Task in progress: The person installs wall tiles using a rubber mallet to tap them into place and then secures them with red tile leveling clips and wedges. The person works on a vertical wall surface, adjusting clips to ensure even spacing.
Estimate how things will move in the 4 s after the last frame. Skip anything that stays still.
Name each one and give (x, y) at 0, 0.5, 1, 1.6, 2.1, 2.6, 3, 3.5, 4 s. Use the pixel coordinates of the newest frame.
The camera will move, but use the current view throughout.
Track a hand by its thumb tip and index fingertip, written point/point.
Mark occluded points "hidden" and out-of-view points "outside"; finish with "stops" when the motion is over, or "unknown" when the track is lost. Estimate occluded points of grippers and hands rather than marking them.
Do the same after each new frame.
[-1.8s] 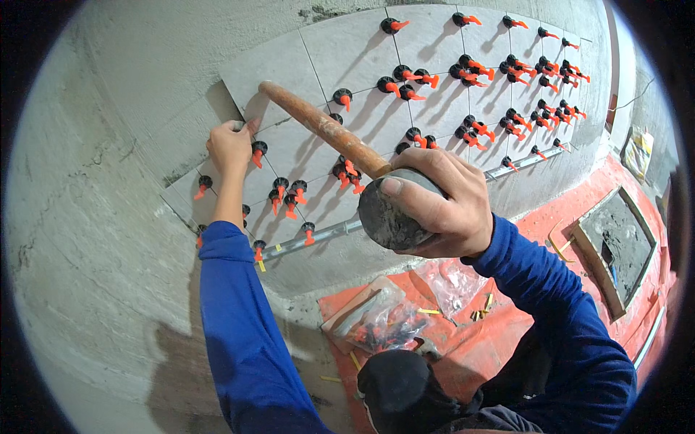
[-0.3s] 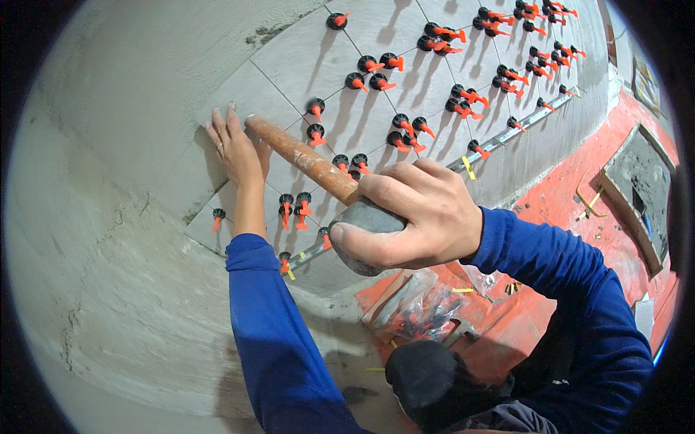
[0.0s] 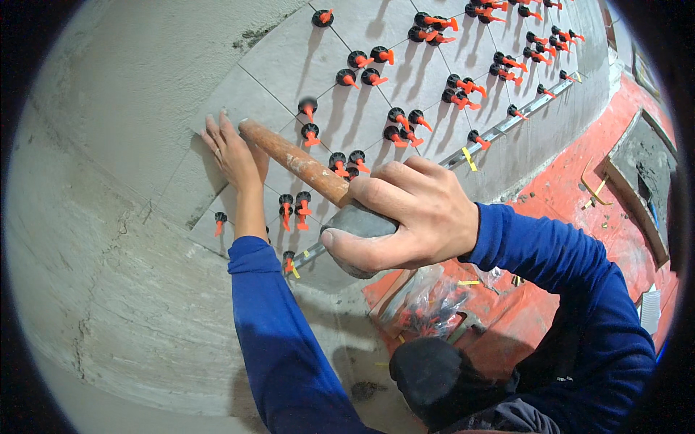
rubber mallet with wooden handle: (329, 187) (344, 198) (351, 191) (354, 188) (355, 184) (352, 181) (402, 134) (350, 192) (400, 130)
left hand: (239, 131)/(222, 112) (237, 131)/(221, 111) (237, 134)/(217, 113) (255, 134)/(221, 112) (268, 139)/(225, 111) (267, 139)/(224, 111) (256, 144)/(212, 120) (254, 150)/(212, 130) (277, 169)/(241, 151)
right hand: (367, 223)/(333, 242) (379, 234)/(346, 258) (384, 233)/(356, 247) (392, 234)/(367, 237) (399, 228)/(376, 237) (397, 230)/(370, 225) (443, 198)/(451, 129) (404, 241)/(380, 212) (441, 193)/(455, 122)

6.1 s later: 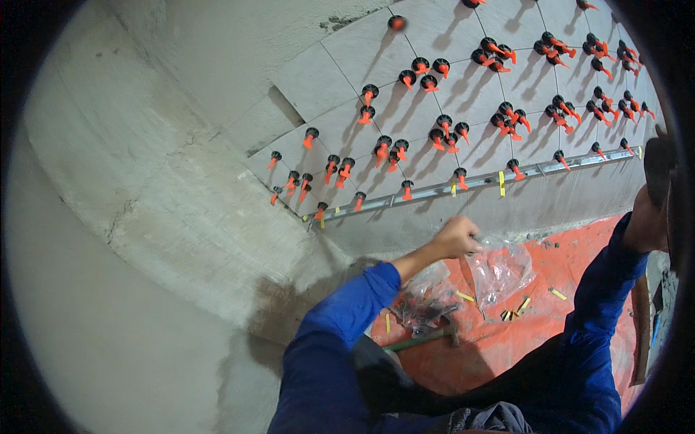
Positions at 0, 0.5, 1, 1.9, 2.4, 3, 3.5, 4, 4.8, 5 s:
rubber mallet with wooden handle: hidden hidden hidden (310, 56) (312, 59) (512, 12) (585, 63) (608, 88) (612, 79) (607, 73)
left hand: (476, 250)/(469, 243) (400, 170)/(396, 173) (228, 129)/(216, 130) (223, 119)/(229, 120) (223, 120)/(229, 120) (225, 125)/(224, 125) (235, 127)/(211, 125) (255, 98)/(250, 89) (217, 94)/(212, 98) (223, 103)/(219, 102)

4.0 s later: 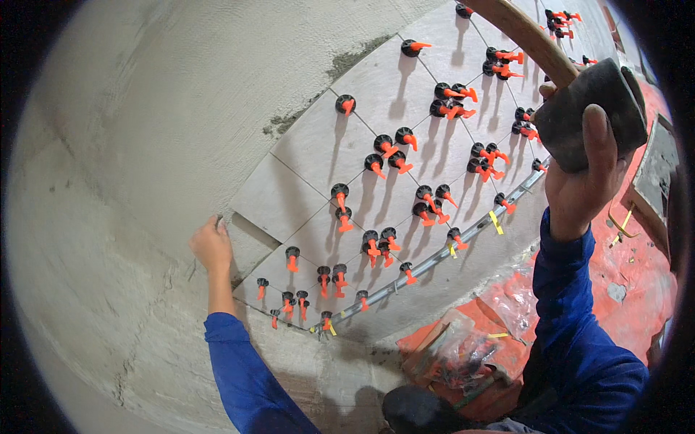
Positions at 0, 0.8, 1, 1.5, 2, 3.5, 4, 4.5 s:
rubber mallet with wooden handle: (565, 76) (569, 68) (560, 70) (626, 223) (630, 277) (575, 315) stops
left hand: (220, 225)/(212, 216) (180, 231)/(176, 235) (190, 241)/(185, 240) (351, 289)/(343, 275) (455, 328)/(450, 327) (206, 275)/(204, 283) (204, 275)/(205, 282) (254, 299)/(259, 304)

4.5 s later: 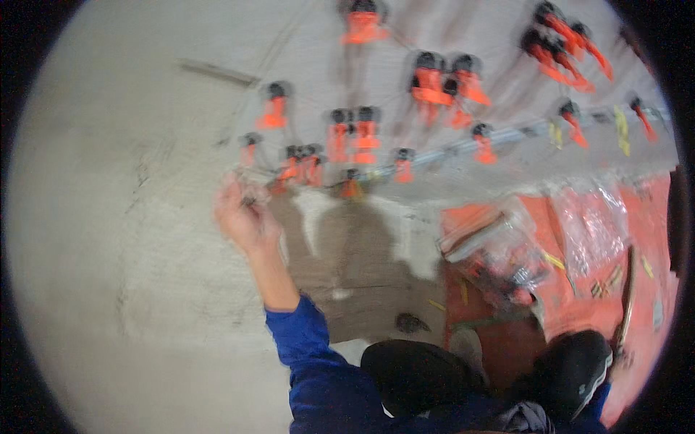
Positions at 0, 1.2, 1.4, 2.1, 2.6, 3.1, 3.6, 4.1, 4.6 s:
black and red tile leveling clip: hidden hidden hidden hidden (517, 264) (422, 168) (292, 159) (247, 129) (306, 208)
left hand: (231, 175)/(240, 180) (482, 255)/(485, 237) (489, 258)/(494, 240) (488, 260)/(492, 245) (503, 239)/(509, 222) (439, 207)/(453, 157) (291, 187)/(293, 156) (216, 139)/(244, 114) (325, 257)/(313, 162)

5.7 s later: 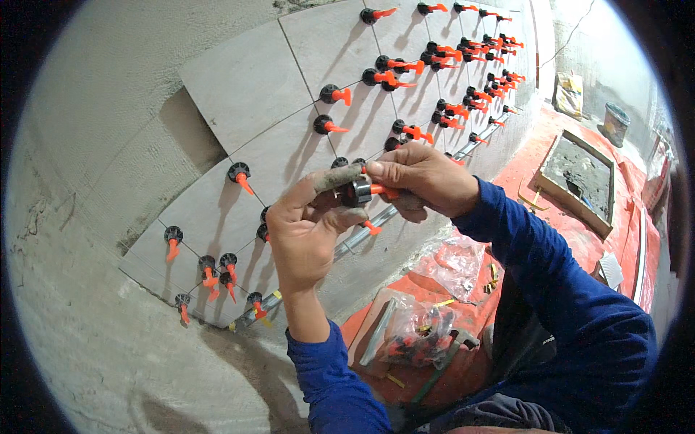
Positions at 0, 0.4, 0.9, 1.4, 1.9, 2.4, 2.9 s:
black and red tile leveling clip: (365, 192) (350, 195) (350, 185) (254, 144) (251, 147) (249, 148) (236, 152)
left hand: (363, 207)/(350, 173) (349, 210)/(332, 171) (345, 187)/(336, 161) (224, 142)/(209, 153) (226, 134)/(219, 139) stops
right hand: (367, 161)/(382, 199) (374, 194)/(370, 188) (371, 194)/(363, 178) (279, 140)/(276, 133) (276, 142)/(273, 135) (275, 143)/(271, 137) (255, 151)/(249, 145)

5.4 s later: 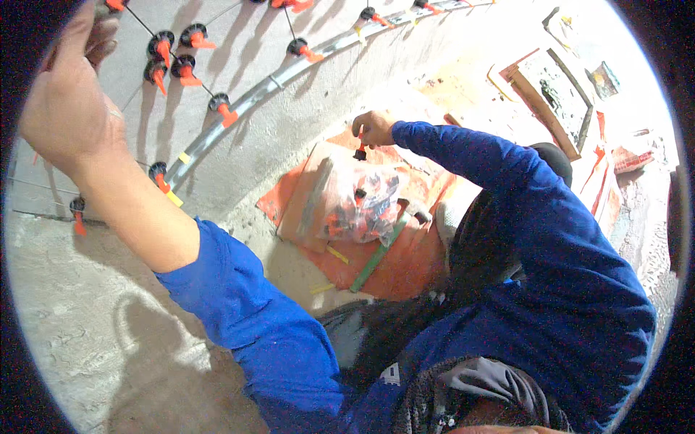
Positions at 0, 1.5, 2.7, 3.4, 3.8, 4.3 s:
black and red tile leveling clip: (361, 150) outside outside outside outside (343, 7)
right hand: (363, 144)/(357, 140) (370, 27)/outside (361, 27)/outside (373, 9)/(351, 22) (354, 8)/(339, 19) (364, 11)/(360, 7)

